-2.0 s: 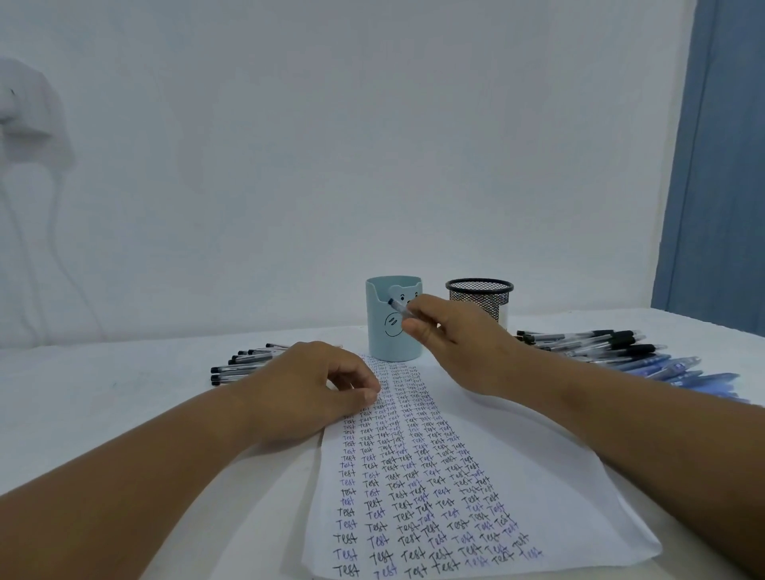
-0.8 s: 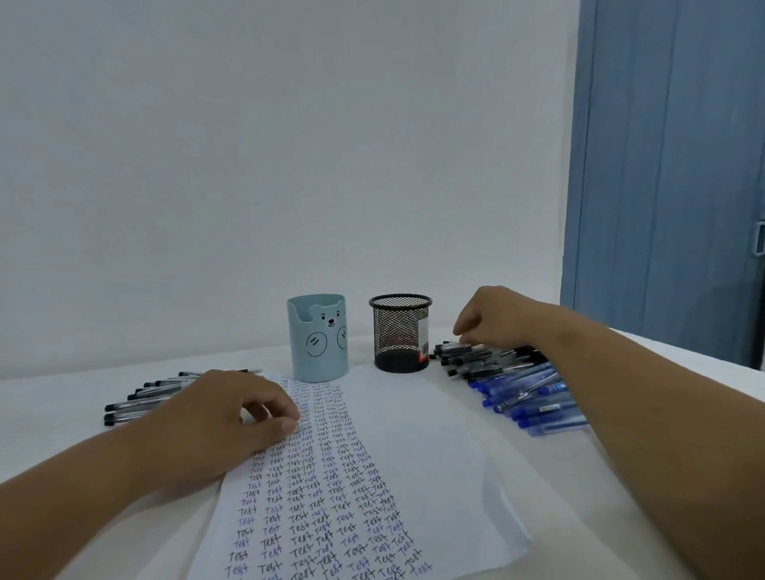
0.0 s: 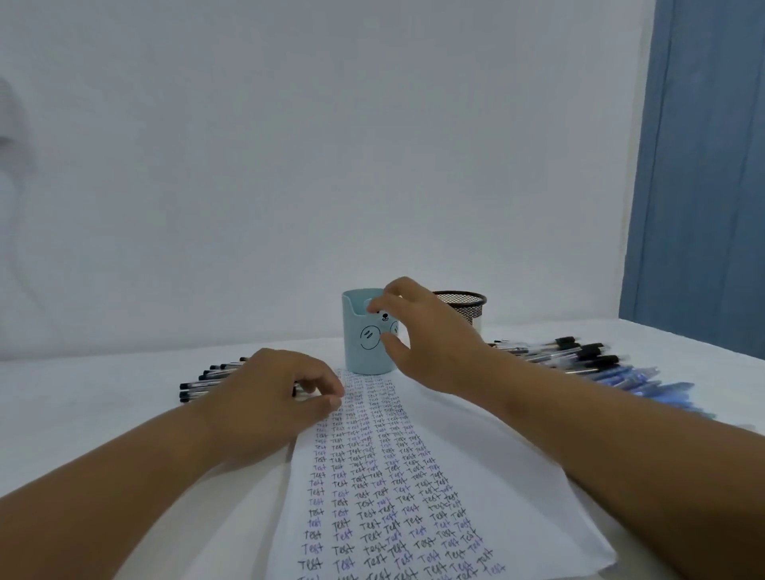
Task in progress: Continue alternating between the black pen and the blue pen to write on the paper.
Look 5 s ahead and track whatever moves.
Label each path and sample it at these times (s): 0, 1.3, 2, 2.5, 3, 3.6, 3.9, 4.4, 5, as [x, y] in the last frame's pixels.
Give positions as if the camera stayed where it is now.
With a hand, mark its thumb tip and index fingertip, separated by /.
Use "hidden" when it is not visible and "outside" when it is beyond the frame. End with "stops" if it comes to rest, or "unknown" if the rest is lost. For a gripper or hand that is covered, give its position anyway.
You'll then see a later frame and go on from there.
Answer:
clear pen with black grip: hidden hidden hidden [243, 381] [246, 308] [353, 344] [362, 342] [367, 343] [423, 336]
left hand: [340, 396]/[344, 399] [301, 379]/[307, 367] [273, 375]/[281, 345] [265, 390]/[265, 378] [261, 304]/[263, 296] [341, 362]/[335, 355] [345, 364]/[342, 360] [355, 364]/[350, 358] [346, 397]/[343, 398]
right hand: [386, 329]/[370, 302] [381, 375]/[370, 374] [384, 391]/[372, 395] [382, 392]/[373, 395] [382, 391]/[373, 392] [409, 302]/[375, 329] [402, 298]/[358, 326] [400, 287]/[355, 338] [387, 355]/[385, 357]

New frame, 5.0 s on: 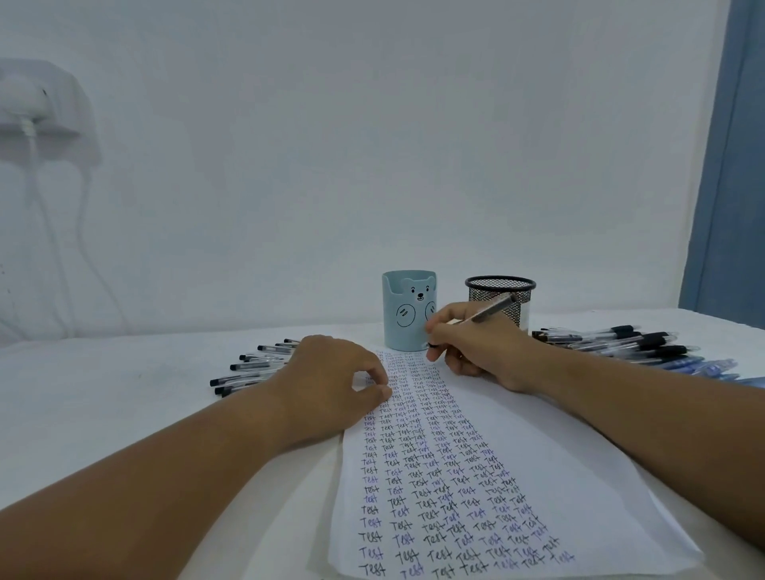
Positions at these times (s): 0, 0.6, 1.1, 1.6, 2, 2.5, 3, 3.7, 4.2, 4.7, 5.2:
clear pen with black grip: [470, 321] [460, 316] [460, 316] [460, 316] [461, 314] [466, 306] [450, 295] [457, 275] [589, 314] [581, 333] hidden
left hand: [393, 379]/[388, 381] [391, 376]/[387, 378] [393, 378]/[389, 378] [393, 377]/[389, 379] [392, 378]/[388, 380] [392, 377]/[388, 380] [390, 376]/[388, 378] [414, 385]/[409, 387] [412, 382]/[409, 393] [412, 385]/[408, 393] [396, 368]/[400, 373]
right hand: [432, 340]/[429, 341] [433, 344]/[434, 361] [432, 343]/[434, 359] [435, 343]/[437, 360] [438, 343]/[440, 362] [439, 322]/[442, 351] [439, 303]/[423, 286] [451, 274]/[444, 295] [581, 311]/[567, 315] [566, 317]/[560, 326] [536, 273]/[535, 290]

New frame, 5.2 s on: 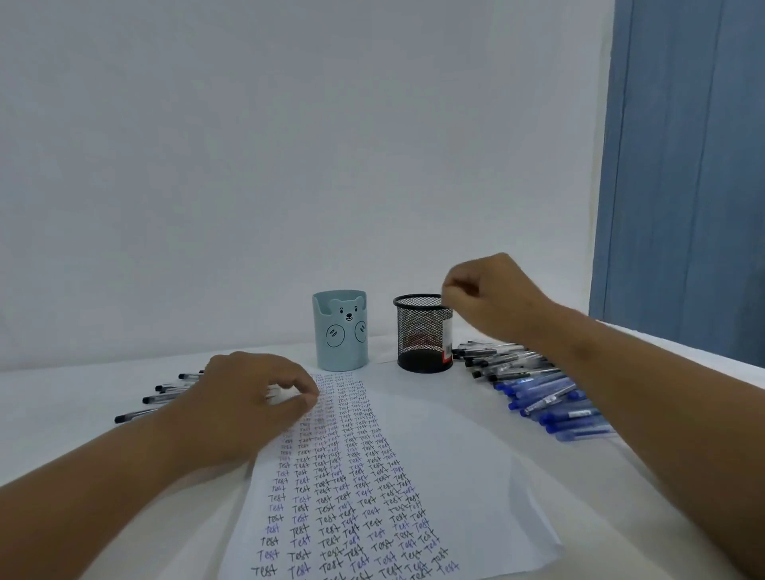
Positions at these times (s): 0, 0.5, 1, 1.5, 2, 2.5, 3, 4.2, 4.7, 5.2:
clear pen with black grip: hidden [221, 409] [215, 414] [235, 362] [324, 353] [375, 309] [384, 331] [383, 332] [381, 332] [392, 322]
left hand: [316, 391]/[320, 396] [219, 419]/[220, 408] [220, 419]/[215, 405] [219, 353]/[233, 364] [259, 341]/[291, 356] [297, 338]/[312, 346] [317, 421]/[320, 414] stops
right hand: [450, 293]/[449, 309] [311, 421]/[307, 427] [313, 425]/[307, 431] [318, 382]/[305, 368] [359, 349]/[352, 357] [350, 347]/[351, 348] [352, 359]/[354, 360] [357, 356]/[360, 366] [357, 353]/[363, 364] [360, 328]/[372, 355]

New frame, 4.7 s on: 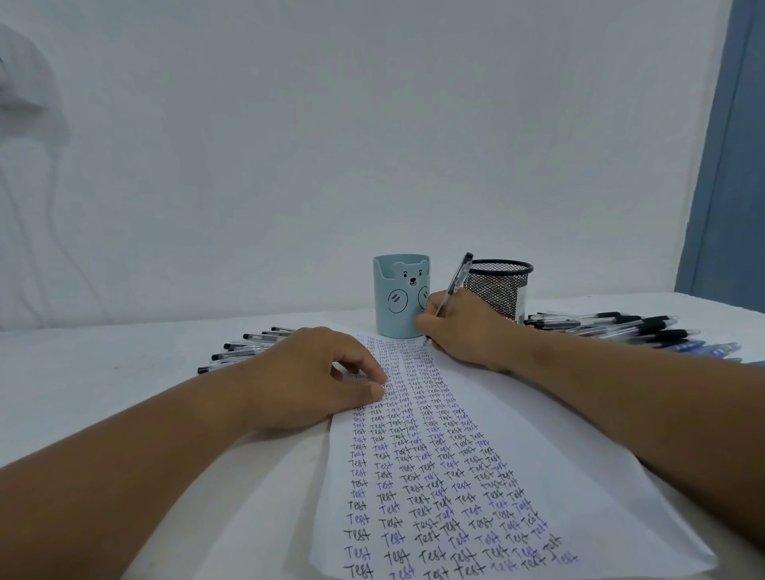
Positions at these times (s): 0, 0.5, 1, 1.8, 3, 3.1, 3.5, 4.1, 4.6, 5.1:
clear pen with black grip: [448, 298] [462, 287] [420, 254] [559, 293] hidden hidden hidden hidden hidden hidden
clear pen with black grip: hidden hidden hidden hidden hidden hidden [271, 353] [382, 335] [399, 323] [444, 264]
left hand: [387, 388]/[387, 382] [387, 388]/[388, 382] [386, 387]/[388, 380] [400, 379]/[394, 386] [285, 366]/[290, 359] [279, 363]/[287, 360] [289, 365]/[296, 350] [346, 306]/[359, 323] [339, 300]/[364, 314] [366, 336]/[373, 340]
right hand: [421, 319]/[428, 331] [426, 292]/[439, 321] [416, 246]/[410, 282] [552, 296]/[535, 292] [395, 382]/[382, 379] [401, 382]/[389, 380] [405, 383]/[390, 379] [419, 329]/[410, 329] [442, 330]/[427, 326] [427, 301]/[437, 304]

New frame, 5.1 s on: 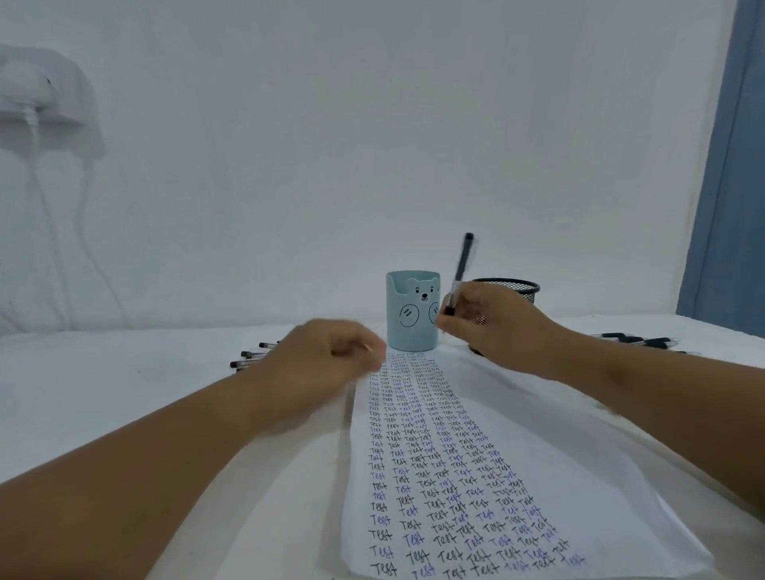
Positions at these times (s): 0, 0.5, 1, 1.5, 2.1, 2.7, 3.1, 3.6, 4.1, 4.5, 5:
clear pen with black grip: [457, 282] [449, 302] [448, 305] [451, 306] [448, 305] [448, 304] [433, 274] [456, 316] [585, 319] [588, 333] [579, 335]
left hand: [382, 349]/[389, 353] [389, 395]/[389, 389] [389, 395]/[388, 391] [391, 395]/[391, 391] [390, 395]/[390, 391] [389, 394]/[390, 392] [388, 398]/[387, 395] [392, 394]/[388, 393] [404, 388]/[400, 392] [401, 392]/[401, 394] [395, 387]/[394, 391]
right hand: [439, 317]/[449, 321] [430, 333]/[427, 344] [431, 336]/[429, 350] [434, 334]/[431, 350] [434, 337]/[432, 349] [434, 334]/[435, 343] [433, 295]/[434, 318] [459, 320]/[454, 335] [582, 318]/[566, 319] [603, 331]/[579, 324] [574, 305]/[555, 308]

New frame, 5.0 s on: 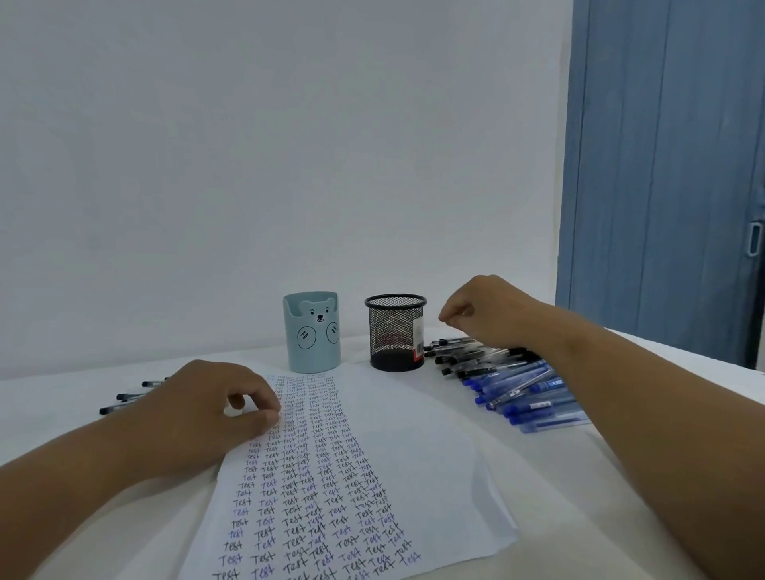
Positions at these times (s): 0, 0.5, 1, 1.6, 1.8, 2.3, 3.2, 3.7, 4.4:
clear pen with black grip: hidden [182, 402] [214, 383] [272, 350] [283, 347] [349, 324] stops
left hand: [280, 414]/[278, 418] [196, 411]/[193, 401] [217, 383]/[218, 389] [207, 341]/[234, 354] [224, 341]/[250, 352] [277, 434]/[277, 413] stops
right hand: [454, 315]/[440, 319] [283, 384]/[267, 389] [246, 380]/[243, 354] [310, 349]/[298, 351] [315, 342]/[305, 346] [331, 350]/[328, 354] [336, 355]/[332, 364] stops

